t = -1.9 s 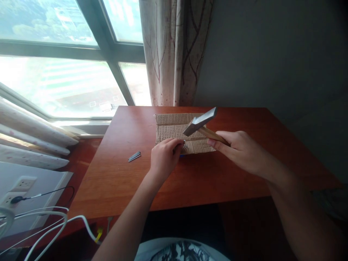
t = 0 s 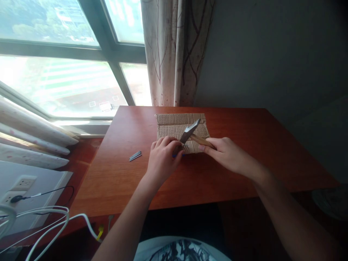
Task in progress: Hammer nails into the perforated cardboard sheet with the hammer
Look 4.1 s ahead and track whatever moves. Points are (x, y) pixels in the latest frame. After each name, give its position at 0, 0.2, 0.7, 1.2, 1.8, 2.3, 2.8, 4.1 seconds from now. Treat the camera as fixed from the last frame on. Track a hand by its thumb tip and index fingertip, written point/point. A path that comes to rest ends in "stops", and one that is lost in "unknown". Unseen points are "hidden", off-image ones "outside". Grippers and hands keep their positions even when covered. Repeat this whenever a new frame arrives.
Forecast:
wooden-handled hammer: (196, 138) (197, 140) (196, 141) (254, 122) (257, 122) (259, 123) (255, 124) (257, 126)
steel nail: hidden hidden hidden hidden hidden hidden (138, 160) (181, 142)
left hand: (181, 150)/(182, 147) (181, 151)/(181, 147) (181, 151)/(179, 145) (181, 151)/(180, 146) (176, 147)/(178, 144) (137, 157)/(136, 158) (139, 159)/(136, 164) (179, 144)/(180, 143)
right hand: (200, 146)/(207, 155) (199, 147)/(206, 157) (198, 149)/(205, 158) (232, 121)/(236, 140) (236, 121)/(236, 138) (241, 122)/(239, 139) (235, 124)/(237, 139) (233, 126)/(236, 142)

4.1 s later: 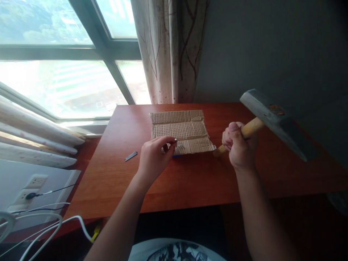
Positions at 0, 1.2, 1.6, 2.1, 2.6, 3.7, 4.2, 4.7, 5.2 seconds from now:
wooden-handled hammer: (259, 123) (235, 119) (193, 135) (192, 132) (192, 134) (191, 134) (190, 137) (198, 130) (256, 120)
right hand: (231, 124)/(235, 141) (216, 125)/(223, 141) (198, 143)/(207, 150) (198, 141)/(213, 152) (199, 143)/(211, 153) (198, 143)/(210, 153) (196, 145)/(206, 155) (199, 142)/(209, 149) (236, 116)/(237, 136)

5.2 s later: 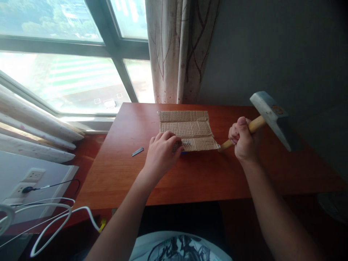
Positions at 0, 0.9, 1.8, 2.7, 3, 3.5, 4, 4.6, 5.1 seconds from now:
wooden-handled hammer: (260, 121) (262, 114) (263, 113) (262, 113) (263, 114) (265, 114) stops
steel nail: hidden hidden (138, 153) (146, 147) (170, 141) (180, 140) stops
left hand: (181, 147)/(181, 143) (140, 153)/(138, 153) (140, 153)/(138, 154) (146, 150)/(144, 148) (172, 144)/(170, 141) (178, 141)/(180, 140) stops

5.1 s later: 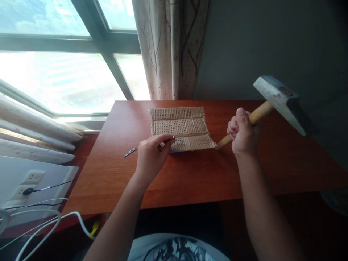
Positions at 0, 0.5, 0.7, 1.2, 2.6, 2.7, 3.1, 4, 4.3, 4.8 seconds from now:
wooden-handled hammer: (265, 109) (263, 109) (252, 108) (200, 123) (190, 131) (192, 128) (190, 129) (188, 137) stops
right hand: (242, 107)/(241, 130) (239, 107)/(240, 129) (229, 109)/(234, 130) (202, 133)/(220, 143) (192, 141)/(206, 152) (192, 139)/(207, 150) (191, 140)/(204, 151) (190, 144)/(199, 155) (189, 145)/(196, 155) (189, 146)/(195, 155)

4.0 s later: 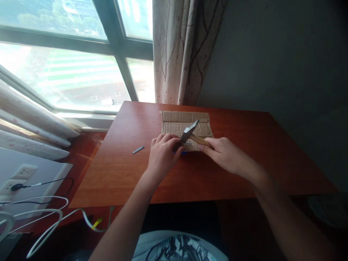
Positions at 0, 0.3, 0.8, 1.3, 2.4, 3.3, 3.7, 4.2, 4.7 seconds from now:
wooden-handled hammer: (196, 138) (196, 139) (195, 140) (255, 123) (274, 125) (276, 125) stops
steel nail: hidden hidden hidden hidden hidden (142, 156) (165, 144) (180, 139) (180, 139)
left hand: (181, 147)/(182, 143) (182, 147)/(182, 143) (182, 147)/(182, 143) (182, 147)/(182, 143) (140, 151)/(140, 151) (143, 157)/(142, 159) (165, 145)/(164, 143) (179, 142)/(179, 139) (179, 141)/(180, 139)
right hand: (199, 145)/(206, 155) (198, 145)/(203, 155) (197, 146)/(202, 155) (235, 120)/(238, 137) (251, 119)/(252, 139) stops

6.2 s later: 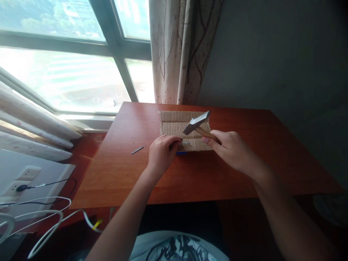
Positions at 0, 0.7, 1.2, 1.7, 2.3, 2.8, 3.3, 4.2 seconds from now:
wooden-handled hammer: (202, 130) (197, 132) (197, 132) (197, 131) (192, 139) (250, 121) (268, 128) (268, 132)
left hand: (178, 142)/(182, 142) (178, 143)/(181, 143) (179, 148)/(180, 142) (180, 148)/(180, 142) (179, 148)/(180, 142) (180, 148)/(180, 143) (148, 139)/(149, 135) (140, 149)/(139, 152)
right hand: (202, 139)/(217, 148) (198, 140)/(211, 151) (198, 140)/(211, 150) (197, 140)/(208, 150) (195, 145)/(202, 155) (230, 121)/(235, 138) (246, 124)/(245, 143) (243, 127)/(244, 145)

